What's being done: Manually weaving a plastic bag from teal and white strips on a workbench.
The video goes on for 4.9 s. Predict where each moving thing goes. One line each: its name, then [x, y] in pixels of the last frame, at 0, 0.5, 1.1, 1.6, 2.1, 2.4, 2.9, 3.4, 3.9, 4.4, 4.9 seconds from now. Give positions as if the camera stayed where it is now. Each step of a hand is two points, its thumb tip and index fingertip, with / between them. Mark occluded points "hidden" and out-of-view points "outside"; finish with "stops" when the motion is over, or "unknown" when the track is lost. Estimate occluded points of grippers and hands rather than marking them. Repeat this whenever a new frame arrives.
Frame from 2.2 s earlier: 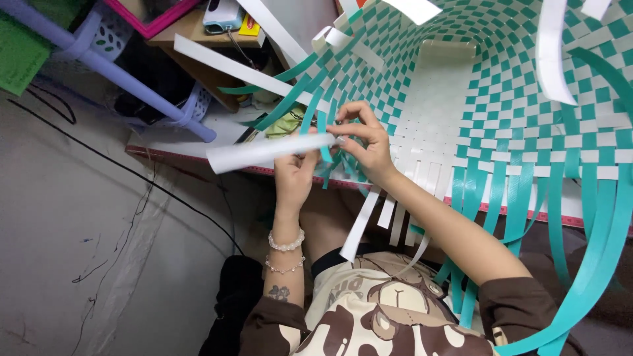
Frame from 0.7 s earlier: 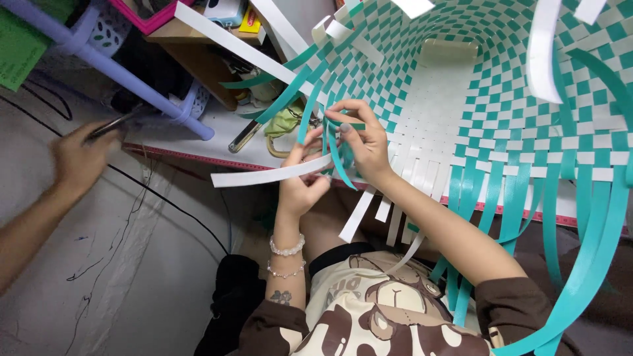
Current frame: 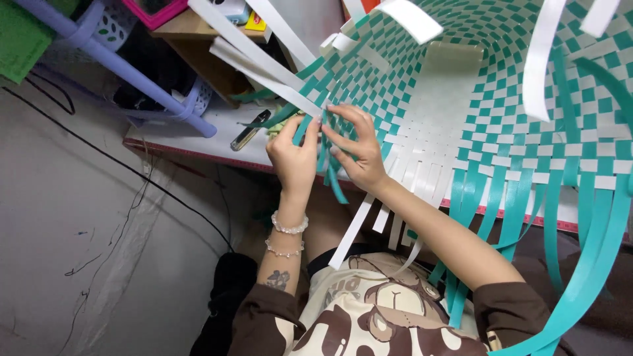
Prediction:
left hand: [316, 119]/[314, 122] [311, 133]/[316, 125] [324, 147]/[329, 132] [323, 149]/[325, 128] [324, 157]/[336, 140] [328, 153]/[321, 143] [302, 130]/[306, 132] [311, 153]/[309, 155] [311, 153]/[307, 159] [301, 154]/[290, 137] [303, 148]/[298, 144]
right hand: [330, 146]/[320, 125] [318, 163]/[314, 131] [327, 128]/[334, 94] [308, 167]/[322, 108] [333, 143]/[326, 125] [330, 149]/[322, 129] [336, 128]/[334, 133] [319, 144]/[315, 155] [319, 142]/[310, 150] [316, 141]/[320, 148] [316, 141]/[320, 149]

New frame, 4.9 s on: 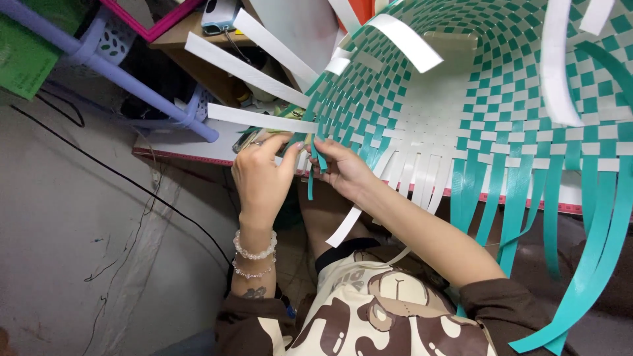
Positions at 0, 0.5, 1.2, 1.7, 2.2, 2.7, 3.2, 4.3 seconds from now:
left hand: [300, 145]/[294, 142] [302, 149]/[294, 126] [269, 126]/[259, 120] [278, 99]/[262, 102] [262, 134]/[284, 141] [255, 144]/[253, 159] [283, 140]/[267, 134] [294, 149]/[282, 129]

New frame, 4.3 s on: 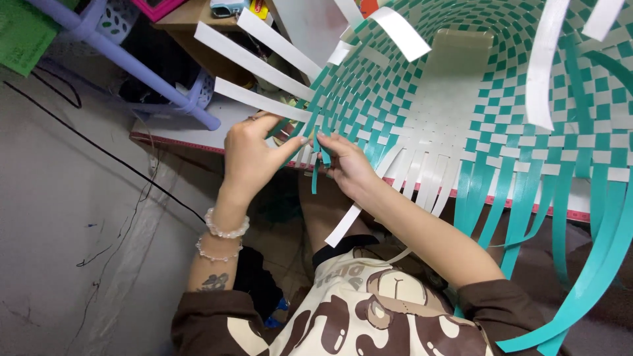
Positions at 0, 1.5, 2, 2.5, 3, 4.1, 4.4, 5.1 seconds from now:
teal and white woven plastic bag: [447, 94] hidden [411, 128] [416, 114] [418, 104] [423, 103] [420, 97] [454, 86]
left hand: [301, 139]/[290, 118] [279, 97]/[284, 102] [291, 91]/[284, 113] [246, 96]/[252, 81] [247, 82]/[265, 91] [307, 139]/[287, 138] [317, 143]/[296, 148] [321, 142]/[320, 135]
right hand: [316, 133]/[321, 138] [328, 127]/[328, 129] [327, 131]/[331, 129] [306, 135]/[312, 136] [307, 136]/[314, 137] [306, 140]/[307, 139] [314, 155]/[316, 144] [460, 141]/[461, 129]

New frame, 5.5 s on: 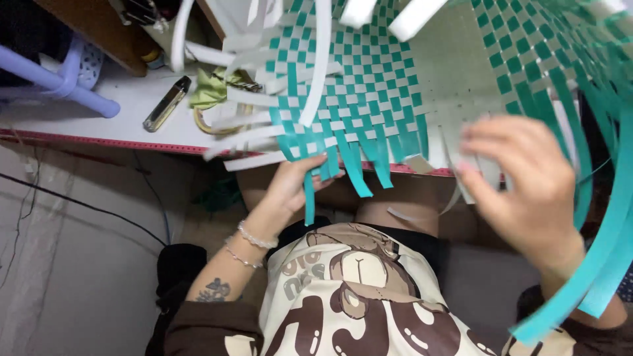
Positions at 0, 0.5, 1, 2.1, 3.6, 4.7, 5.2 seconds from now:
teal and white woven plastic bag: [440, 79] [442, 74] [433, 85] [426, 82] [395, 67] [394, 76] [392, 66]
left hand: [327, 157]/[332, 152] [336, 162]/[333, 162] [333, 166]/[330, 167] [330, 168]/[327, 162] [347, 170]/[340, 136] [351, 168]/[351, 140] [355, 168]/[354, 140]
right hand: [457, 158]/[464, 148] [373, 165]/[361, 147] [336, 154]/[341, 101] [336, 154]/[327, 100] [358, 210]/[339, 187] [585, 141]/[569, 127] [504, 89]/[507, 91]

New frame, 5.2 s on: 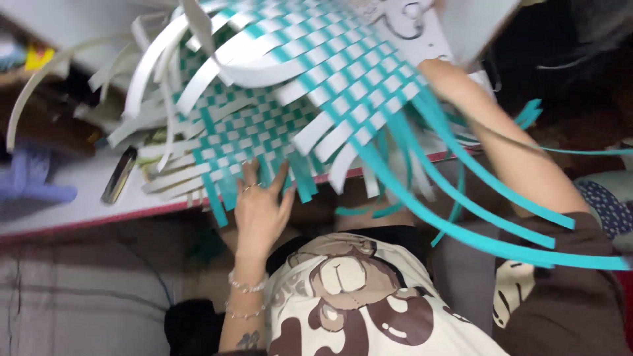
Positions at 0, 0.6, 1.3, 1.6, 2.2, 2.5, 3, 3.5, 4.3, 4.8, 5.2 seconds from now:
teal and white woven plastic bag: [297, 89] [311, 91] [311, 96] [305, 98] [303, 105] [305, 104] [307, 107] [306, 107] [312, 104] [320, 106] [320, 106]
black pen-like tool: hidden hidden [285, 173] [285, 144] [279, 133] [276, 132] [294, 146] [285, 146] [320, 124] [327, 122] [348, 117]
left hand: [293, 185]/[287, 161] [296, 185]/[282, 166] [305, 187]/[285, 169] [304, 187]/[283, 168] [304, 186]/[281, 167] [305, 186]/[281, 167] [306, 187]/[283, 169] [308, 186]/[284, 169] [321, 194]/[299, 165] [334, 201]/[314, 162] [350, 204]/[321, 161]

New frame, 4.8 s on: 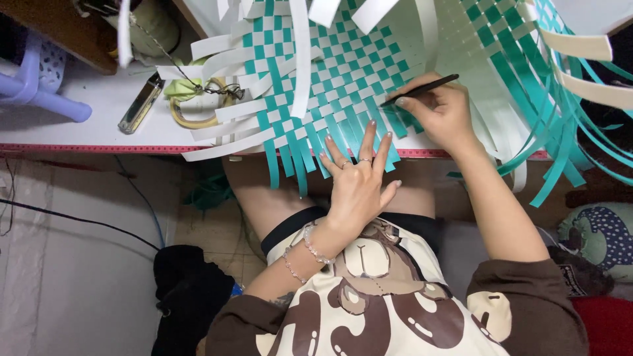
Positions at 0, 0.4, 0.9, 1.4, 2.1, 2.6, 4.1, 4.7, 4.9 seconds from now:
black pen-like tool: [420, 90] [462, 91] [517, 110] [441, 95] [438, 84] [415, 94] [398, 97] [369, 102] [360, 105]
left hand: [395, 180]/[387, 133] [414, 188]/[395, 134] [406, 131]/[415, 103] [413, 164]/[423, 122] [412, 164]/[424, 122] [413, 166]/[416, 131] [415, 166]/[407, 141] [413, 167]/[396, 151] [409, 166]/[396, 152]
right hand: [399, 95]/[402, 88] [433, 93]/[439, 87] [486, 105]/[505, 101] [422, 93]/[425, 90] [421, 79]/[420, 83] [398, 94]/[398, 93] [379, 100]/[380, 98] [351, 109]/[351, 105] [338, 116]/[338, 110]

